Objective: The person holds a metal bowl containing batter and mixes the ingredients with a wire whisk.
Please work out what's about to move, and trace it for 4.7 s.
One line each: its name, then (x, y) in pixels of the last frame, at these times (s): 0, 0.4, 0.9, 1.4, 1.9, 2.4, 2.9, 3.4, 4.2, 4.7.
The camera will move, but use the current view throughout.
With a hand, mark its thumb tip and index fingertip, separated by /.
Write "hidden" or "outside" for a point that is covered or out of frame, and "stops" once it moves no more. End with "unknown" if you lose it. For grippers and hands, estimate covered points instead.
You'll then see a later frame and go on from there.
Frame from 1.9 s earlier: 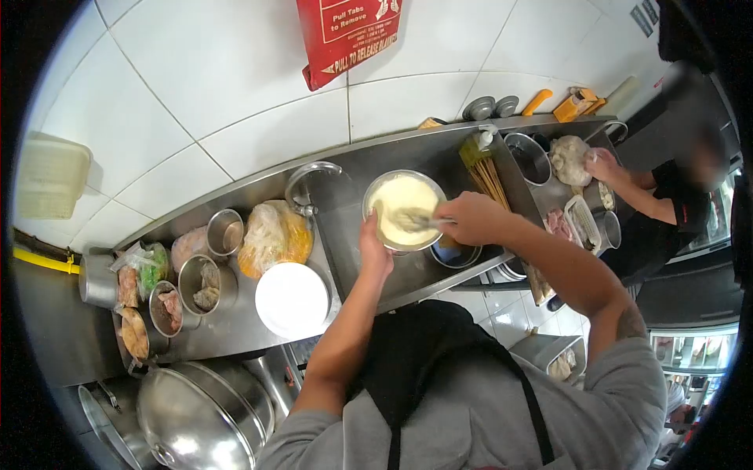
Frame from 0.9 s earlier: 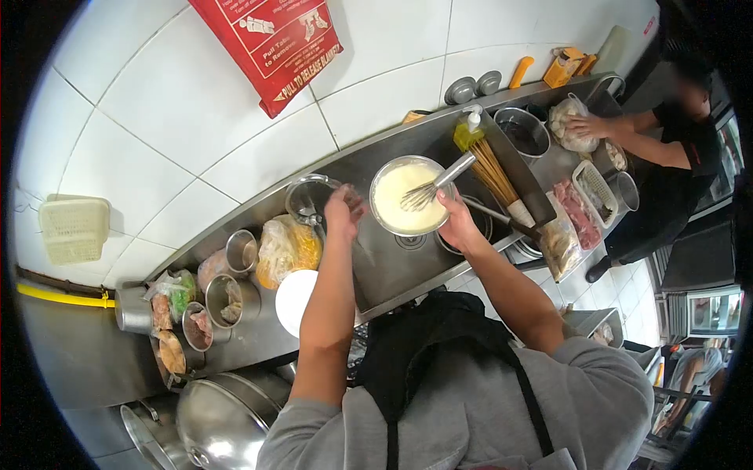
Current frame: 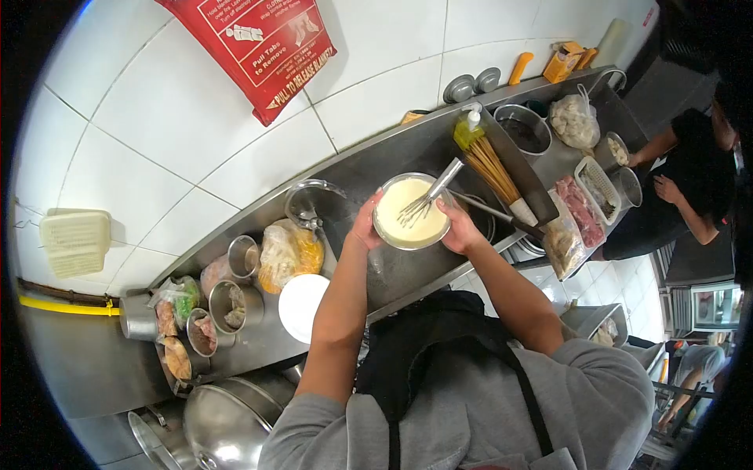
metal bowl of batter: (412, 211) (427, 224) (426, 218) (424, 216) (420, 216) (414, 226) (413, 235) (403, 222) (396, 219) (399, 214)
wire whisk: (431, 194) (439, 205) (426, 227) (426, 229) (419, 236) (446, 223) (403, 228) (411, 216) (424, 195) (405, 207)
left hand: (379, 189)/(402, 194) (391, 214)/(411, 210) (387, 215)/(412, 204) (384, 217)/(410, 204) (377, 216)/(404, 203) (373, 227)/(396, 216) (371, 232)/(394, 221) (366, 224)/(388, 211) (357, 220)/(377, 206) (361, 219)/(375, 206)
right hand: (439, 199)/(428, 190) (441, 183)/(443, 182) (411, 207)/(420, 216) (422, 209)/(427, 217) (408, 219)/(417, 228) (445, 206)/(454, 213) (391, 205)/(401, 208) (418, 189)/(429, 190) (463, 136)/(470, 142) (412, 147)/(422, 157)

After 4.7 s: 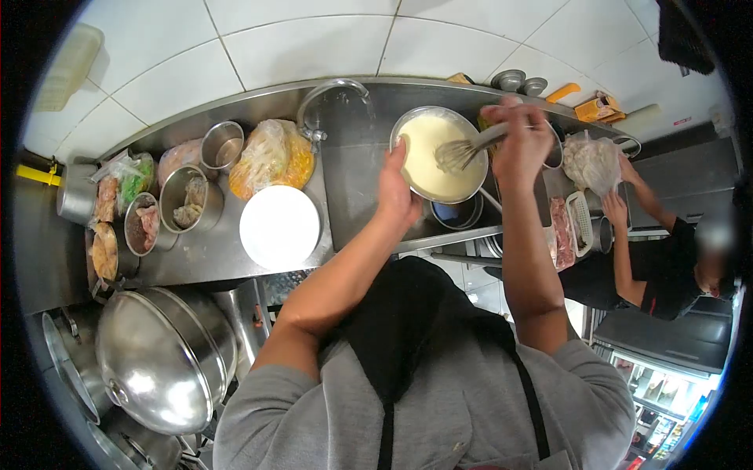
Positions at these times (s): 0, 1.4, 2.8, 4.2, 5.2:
metal bowl of batter: (439, 154) (426, 168) (430, 169) (427, 161) (425, 169)
wire whisk: (473, 145) (458, 179) (456, 165) (450, 177) (459, 169)
left hand: (400, 142)/(413, 137) (393, 157)/(402, 151) (396, 155)/(406, 149) (392, 148)/(406, 144) (391, 154)/(404, 150)
right hand: (511, 96)/(513, 109) (470, 186)/(468, 176) (472, 180)/(472, 173) (464, 189)/(463, 179) (473, 181)/(471, 172)

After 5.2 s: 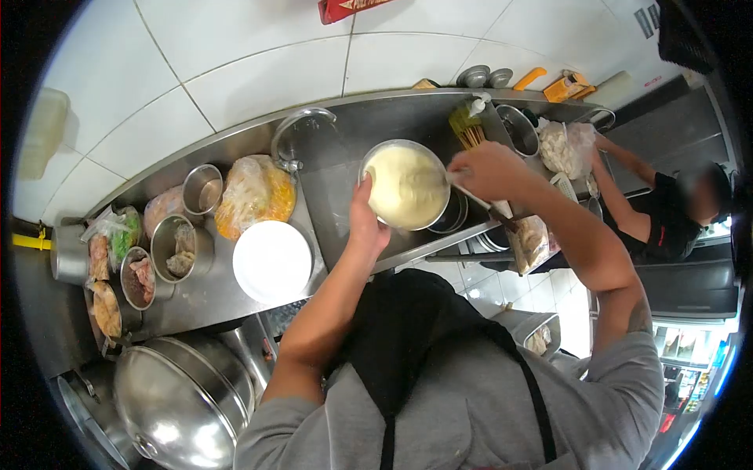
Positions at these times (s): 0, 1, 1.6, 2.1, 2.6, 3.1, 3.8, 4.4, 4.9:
metal bowl of batter: (404, 184) (403, 180) (397, 169) (404, 172) (411, 178) (410, 180) (430, 166) (425, 185) (425, 187)
wire whisk: (437, 180) (422, 182) (480, 148) (444, 163) (433, 167) (446, 170) (458, 165) (449, 175) (465, 197)
left hand: (368, 175)/(380, 168) (361, 175)/(382, 166) (358, 164)/(373, 158) (364, 166)/(376, 158) (372, 170)/(391, 163) (367, 162)/(390, 159) (338, 123)/(340, 128) (397, 152)/(417, 164) (393, 173)/(413, 173)
right hand: (452, 190)/(449, 181) (441, 193)/(441, 184) (509, 157)/(500, 140) (474, 160)/(470, 148) (446, 122)/(452, 140) (461, 151)/(450, 135) (472, 163)/(463, 146) (463, 166)/(453, 157) (464, 176)/(468, 184)

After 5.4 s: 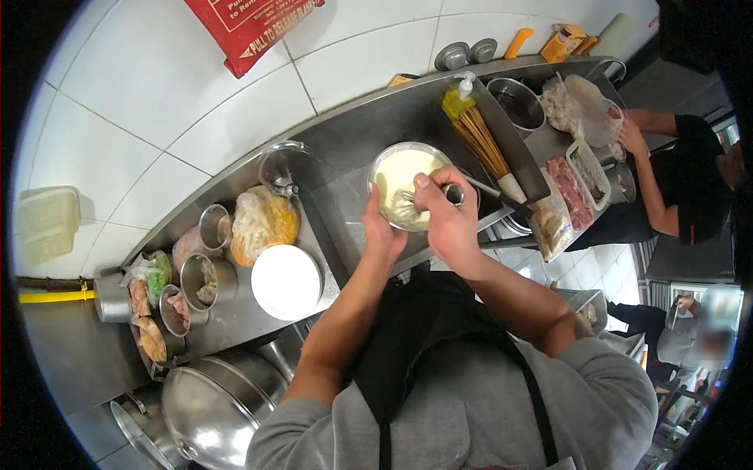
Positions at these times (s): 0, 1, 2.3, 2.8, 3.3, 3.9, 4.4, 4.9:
metal bowl of batter: (412, 186) (414, 192) (423, 227) (413, 220) (417, 207) (418, 205) (429, 203) (419, 194)
wire whisk: (420, 203) (418, 216) (431, 197) (452, 223) (425, 210) (418, 181) (421, 178) (430, 211)
left hand: (369, 185)/(396, 174) (367, 194)/(397, 180) (371, 215)/(403, 203) (361, 215)/(390, 204) (370, 202)/(400, 189) (372, 201)/(400, 188) (387, 199)/(406, 189) (373, 194)/(402, 180)
right hand: (418, 179)/(425, 195) (418, 198)/(426, 213) (424, 163)/(437, 168) (448, 216)/(458, 212) (423, 188)/(440, 180) (435, 136)/(453, 136) (438, 125)/(454, 130) (418, 200)/(431, 198)

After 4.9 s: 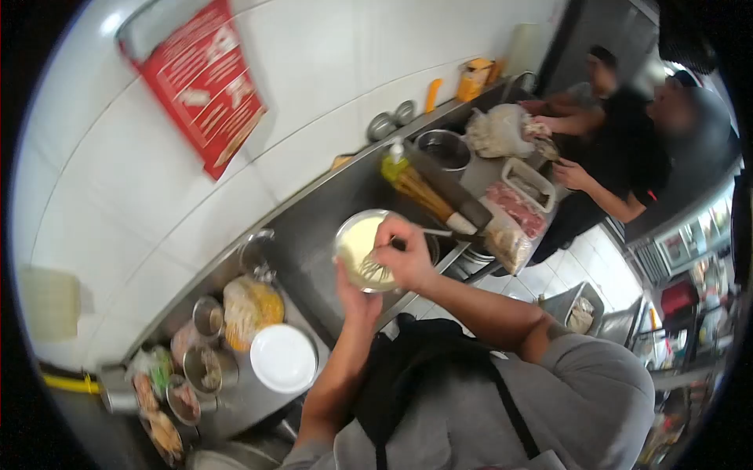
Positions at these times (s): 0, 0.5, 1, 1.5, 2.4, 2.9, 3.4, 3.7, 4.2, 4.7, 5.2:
metal bowl of batter: (374, 250) (378, 252) (375, 255) (369, 254) (360, 251) (366, 255) (360, 254) stops
wire whisk: (381, 257) (390, 248) (399, 249) (384, 239) (375, 245) (385, 243) (374, 254) (381, 262) (386, 257) (376, 251) (383, 243)
left hand: (337, 259)/(358, 243) (336, 258)/(359, 241) (334, 261)/(356, 243) (329, 257)/(349, 238) (323, 258)/(342, 242) (328, 262)/(347, 247) (322, 261)/(341, 245) (322, 263)/(341, 247) (326, 265)/(341, 251) (322, 270)/(337, 258) (323, 262)/(342, 249)
right hand: (370, 252)/(379, 247) (381, 219)/(384, 226) (372, 220)/(383, 226) (360, 213)/(370, 218) (384, 241)/(378, 241) (408, 252)/(399, 247) (393, 258)/(395, 255) (390, 257)/(394, 255) (401, 257)/(399, 250) (390, 256)/(391, 253) (403, 245)/(396, 241)

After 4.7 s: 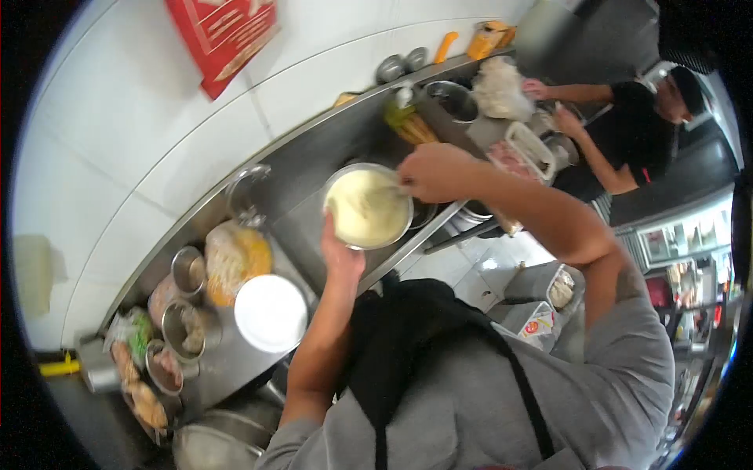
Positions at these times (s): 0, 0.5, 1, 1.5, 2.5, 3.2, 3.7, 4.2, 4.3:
metal bowl of batter: (367, 206) (367, 201) (362, 200) (360, 200) (362, 200) (361, 195) (358, 195) (362, 192) (365, 188)
wire whisk: (392, 192) (398, 184) (400, 183) (398, 182) (403, 182) (412, 189) (413, 190) (414, 186) (389, 185)
left hand: (325, 211)/(341, 199) (327, 203)/(346, 190) (319, 204)/(339, 187) (319, 203)/(336, 189) (319, 205)/(339, 190) (320, 197)/(339, 185) (320, 198)/(335, 185) (323, 195)/(340, 181) (326, 194)/(343, 182)
right hand: (408, 198)/(407, 195) (421, 187)/(412, 183) (416, 188)/(415, 183) (412, 192)/(406, 189) (427, 189)/(416, 186) (432, 190)/(425, 182) (426, 188)/(421, 182) (432, 184)/(430, 176) (414, 199)/(415, 192)

